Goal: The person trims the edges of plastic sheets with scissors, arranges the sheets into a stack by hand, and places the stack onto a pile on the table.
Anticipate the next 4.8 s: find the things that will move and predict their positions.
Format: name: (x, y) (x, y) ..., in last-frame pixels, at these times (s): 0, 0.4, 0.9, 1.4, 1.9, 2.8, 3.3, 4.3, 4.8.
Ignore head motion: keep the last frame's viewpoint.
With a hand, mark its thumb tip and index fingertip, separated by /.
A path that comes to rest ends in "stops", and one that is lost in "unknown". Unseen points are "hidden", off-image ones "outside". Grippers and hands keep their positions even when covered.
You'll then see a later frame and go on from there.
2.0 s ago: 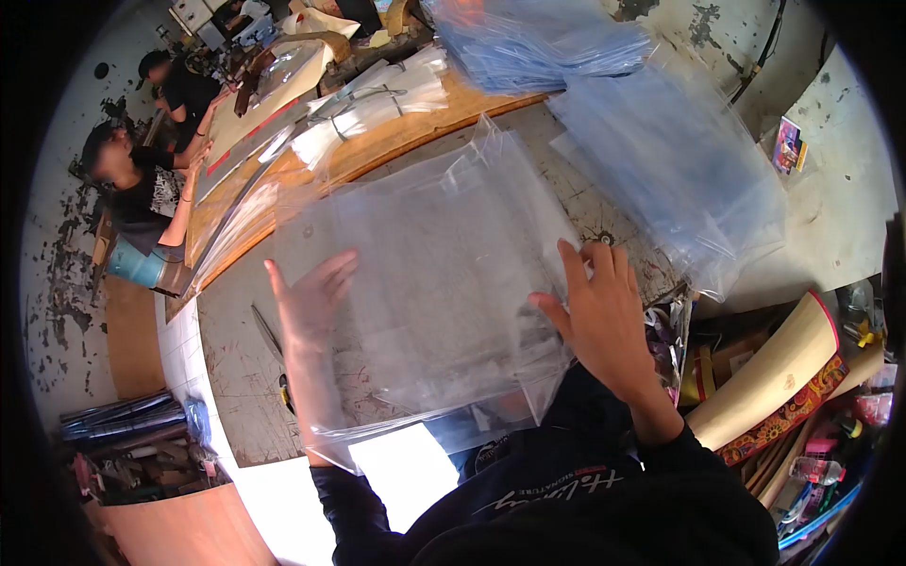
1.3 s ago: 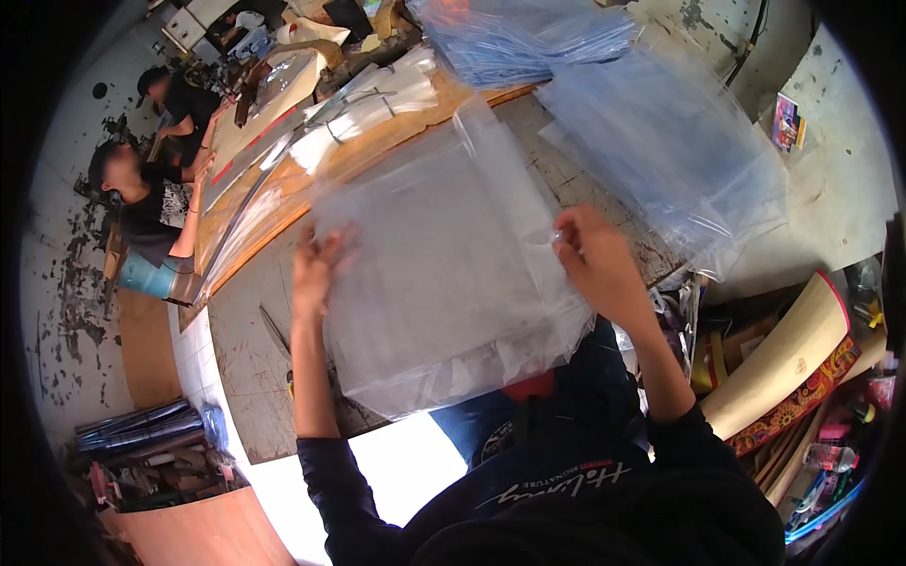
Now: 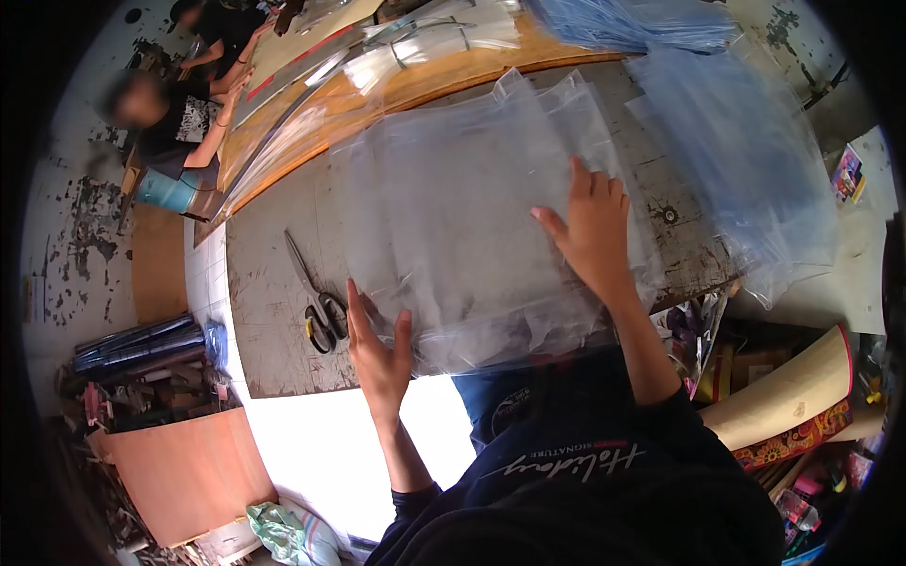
stack of clear plastic sheets: (484, 226) (526, 233) (540, 236) (516, 212) (529, 215) (539, 192) (545, 179) (553, 187) (536, 183)
left hand: (398, 315)/(352, 282) (454, 305)/(400, 262) (533, 399)/(493, 321) (489, 362)/(480, 290) (489, 359)/(445, 281) (503, 338)/(484, 270) (551, 315)/(546, 255) (542, 91)/(512, 65) (485, 101)/(448, 73)
right hand: (553, 209)/(579, 159) (639, 201)/(652, 150) (674, 242)/(689, 188) (642, 216)/(636, 172) (638, 239)/(662, 194) (636, 248)/(649, 238) (624, 254)/(643, 227) (591, 267)/(623, 206) (521, 53)/(536, 29)

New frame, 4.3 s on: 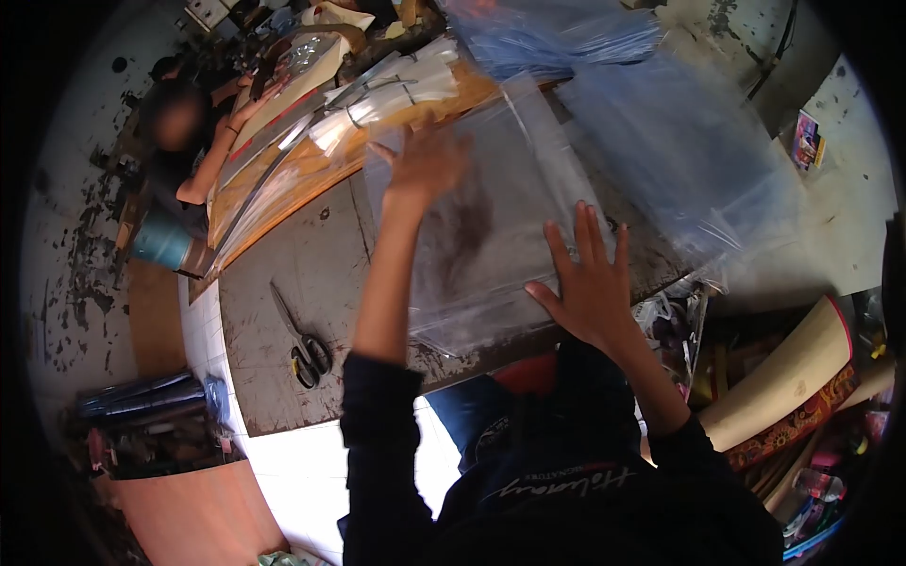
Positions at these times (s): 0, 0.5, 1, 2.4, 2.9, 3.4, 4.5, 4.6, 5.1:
stack of clear plastic sheets: (488, 219) (483, 218) (481, 223) (481, 219) (479, 229) (479, 229) (481, 238) (478, 239) (472, 246)
clear plastic sheet: hidden hidden hidden hidden (669, 149) (563, 217) hidden hidden hidden
clear plastic sheet: hidden hidden hidden hidden hidden hidden (509, 203) (462, 252) (453, 273)
left hand: (469, 135)/(446, 115) (431, 150)/(397, 129) (426, 158)/(392, 137) (309, 183)/(345, 162) (367, 198)/(338, 166) (347, 183)/(352, 169) (356, 191)/(352, 173) (364, 194)/(358, 181) (367, 193)/(363, 175)
right hand: (533, 285)/(555, 224) (452, 103)/(466, 77) unknown

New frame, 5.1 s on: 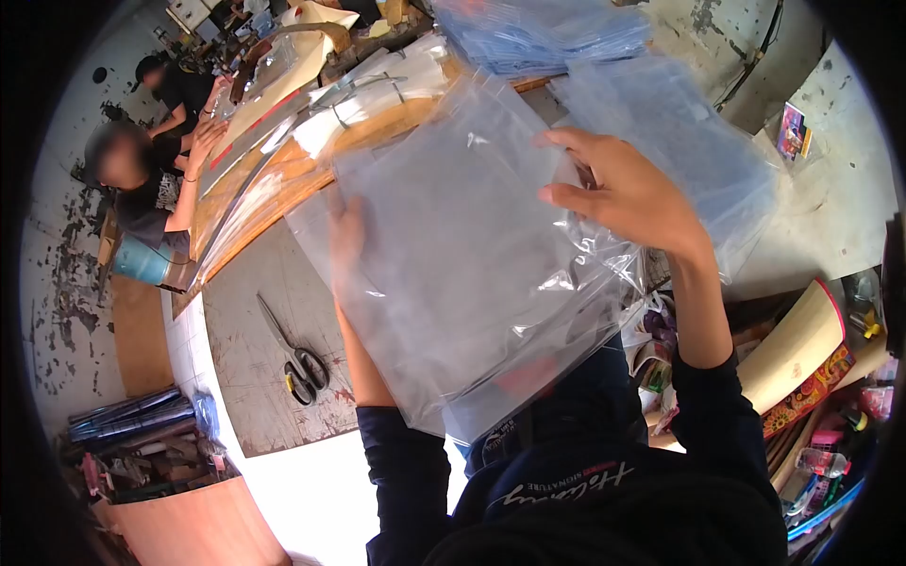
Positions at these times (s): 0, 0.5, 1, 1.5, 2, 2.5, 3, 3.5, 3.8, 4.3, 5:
stack of clear plastic sheets: (474, 248) (465, 242) (477, 230) (471, 231) (482, 231) (480, 234) (474, 223) (479, 233) (472, 235) stops
clear plastic sheet: hidden hidden hidden hidden (664, 149) (664, 147) (642, 188) hidden hidden hidden hidden
clear plastic sheet: hidden hidden hidden hidden hidden hidden hidden (669, 138) (667, 149) (491, 235) hidden
left hand: (357, 195)/(353, 177) (355, 196)/(345, 182) (384, 177)/(360, 141) (429, 220)/(400, 179) (428, 217)/(397, 184) (406, 212)/(362, 186) (391, 208)/(357, 191) (351, 209)/(352, 204) (339, 209)/(348, 212) (294, 211)/(348, 196) (342, 216)/(345, 206)
right hand: (553, 187)/(557, 154) (579, 183)/(552, 147) (565, 200)/(548, 162) (534, 216)/(546, 160) (693, 259)/(689, 198) (703, 237)/(696, 208) (541, 334)/(559, 289) (680, 236)/(682, 181) (705, 200)/(700, 174) (442, 389)/(424, 342) (713, 236)/(718, 202)

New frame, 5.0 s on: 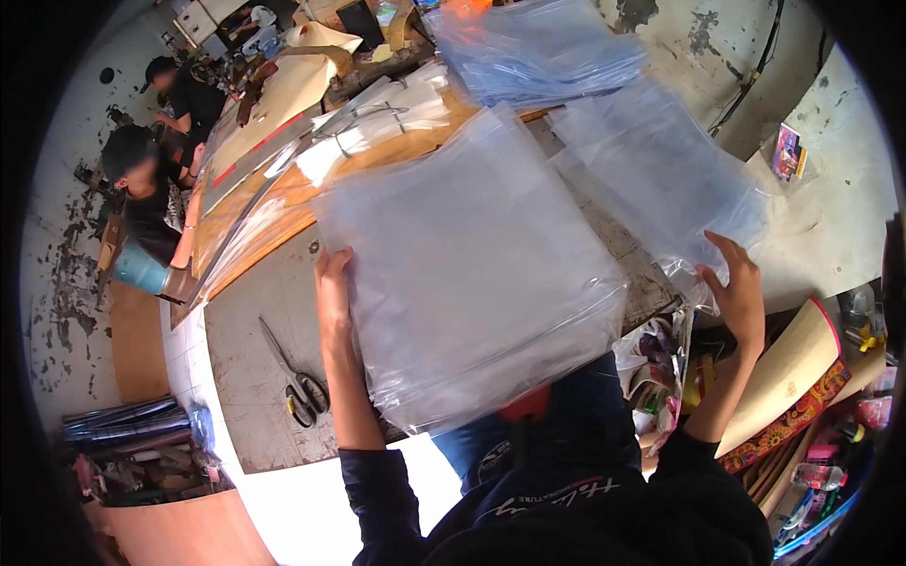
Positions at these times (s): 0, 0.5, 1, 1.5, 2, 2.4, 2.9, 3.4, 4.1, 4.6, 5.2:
stack of clear plastic sheets: (467, 269) (464, 268) (463, 272) (469, 266) (463, 267) (474, 271) (501, 296) (510, 298) (417, 106) (421, 147) (476, 22)
clear plastic sheet: (662, 177) (624, 238) hidden hidden hidden hidden hidden hidden hidden hidden hidden
left hand: (344, 248)/(347, 237) (340, 235)/(344, 230) (345, 242)/(348, 235) (334, 241)/(337, 236) (298, 236)/(338, 222) (352, 250)/(350, 250) (330, 229)/(290, 209) (419, 230)/(406, 226) (244, 174)/(221, 156) (288, 235)/(290, 215) (335, 25)/(349, 34)
right hand: (703, 269)/(709, 235) (532, 365)/(524, 328) (672, 303)/(676, 227) (748, 215)/(745, 180) (414, 443)/(421, 322) (538, 219)/(548, 187) (728, 169)/(720, 140) (620, 334)/(644, 297) (609, 139)/(652, 42) (573, 162)/(592, 109) outside

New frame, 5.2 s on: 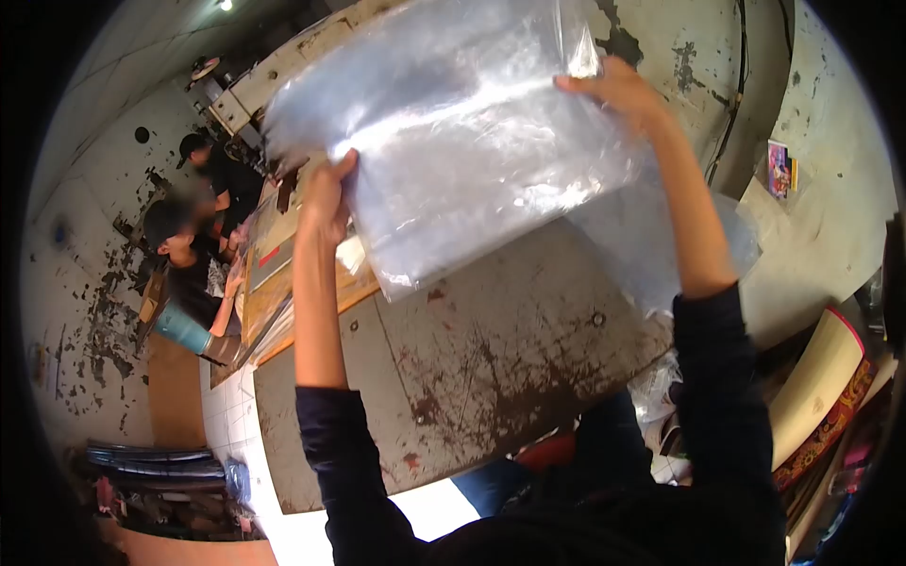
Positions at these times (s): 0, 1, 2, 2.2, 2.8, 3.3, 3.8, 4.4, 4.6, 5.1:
stack of clear plastic sheets: (460, 141) (527, 95) (526, 113) stops
thin stack of clear plastic sheets: hidden hidden hidden (652, 236) (503, 354) (502, 346) (500, 345) (498, 355) (501, 355) (502, 347)
clear plastic sheet: hidden hidden hidden hidden hidden (650, 229) (645, 232) (502, 354) hidden hidden
left hand: (354, 151)/(366, 156) (440, 106)/(453, 116) (431, 289)/(420, 251) (445, 413)/(441, 380) (422, 411)/(428, 382) (443, 412)/(423, 378) (437, 409)/(420, 375) (432, 401)/(425, 383) (436, 396)/(415, 375) (432, 400)/(402, 372)
right hand: (555, 80)/(584, 61) (586, 55)/(586, 81) (709, 311)/(692, 247) (697, 325)/(687, 275) (508, 470)/(495, 421) (711, 309)/(704, 279) (703, 274)/(697, 262) (475, 496)/(461, 464) (637, 339)/(635, 290) (687, 303)/(682, 287)

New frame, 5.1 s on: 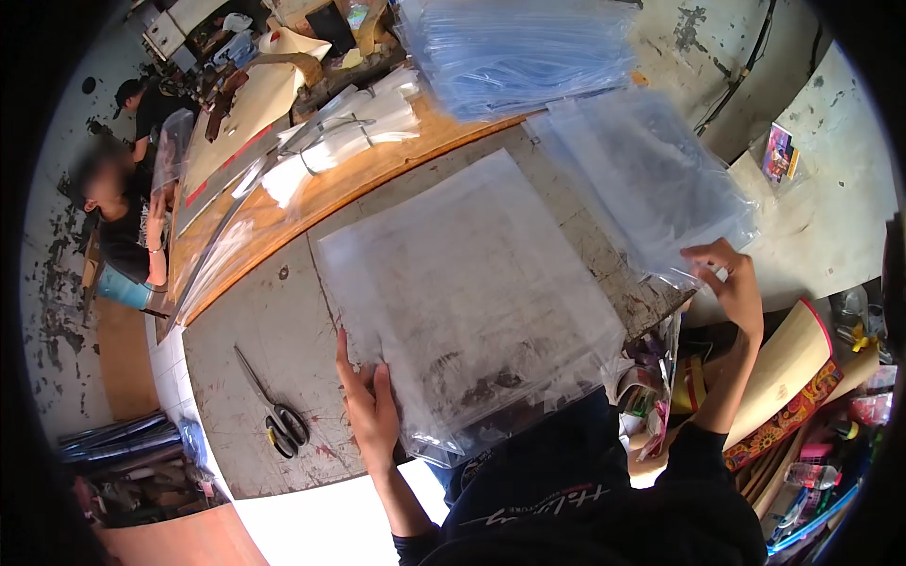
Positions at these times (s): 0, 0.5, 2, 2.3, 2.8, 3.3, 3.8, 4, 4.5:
clear plastic sheet: (648, 184) (473, 315) hidden hidden hidden hidden hidden hidden hidden
clear plastic sheet: hidden hidden hidden (643, 186) (644, 188) (501, 309) hidden hidden hidden
clear plastic sheet: hidden hidden hidden hidden hidden hidden (645, 185) (655, 198) (513, 321)
left hand: (380, 372)/(341, 336) (383, 374)/(374, 347) (384, 374)/(347, 337) (374, 381)/(340, 338) (372, 381)/(348, 335) (354, 374)/(347, 339) (374, 373)/(344, 340) (371, 371)/(341, 336) (396, 379)/(363, 340)
right hand: (691, 275)/(689, 255) (486, 492)/(463, 462) (445, 473)/(427, 427) (692, 295)/(687, 241) (709, 276)/(698, 247) (449, 474)/(437, 440) (680, 253)/(681, 231) (687, 278)/(683, 248) (487, 521)/(455, 479)

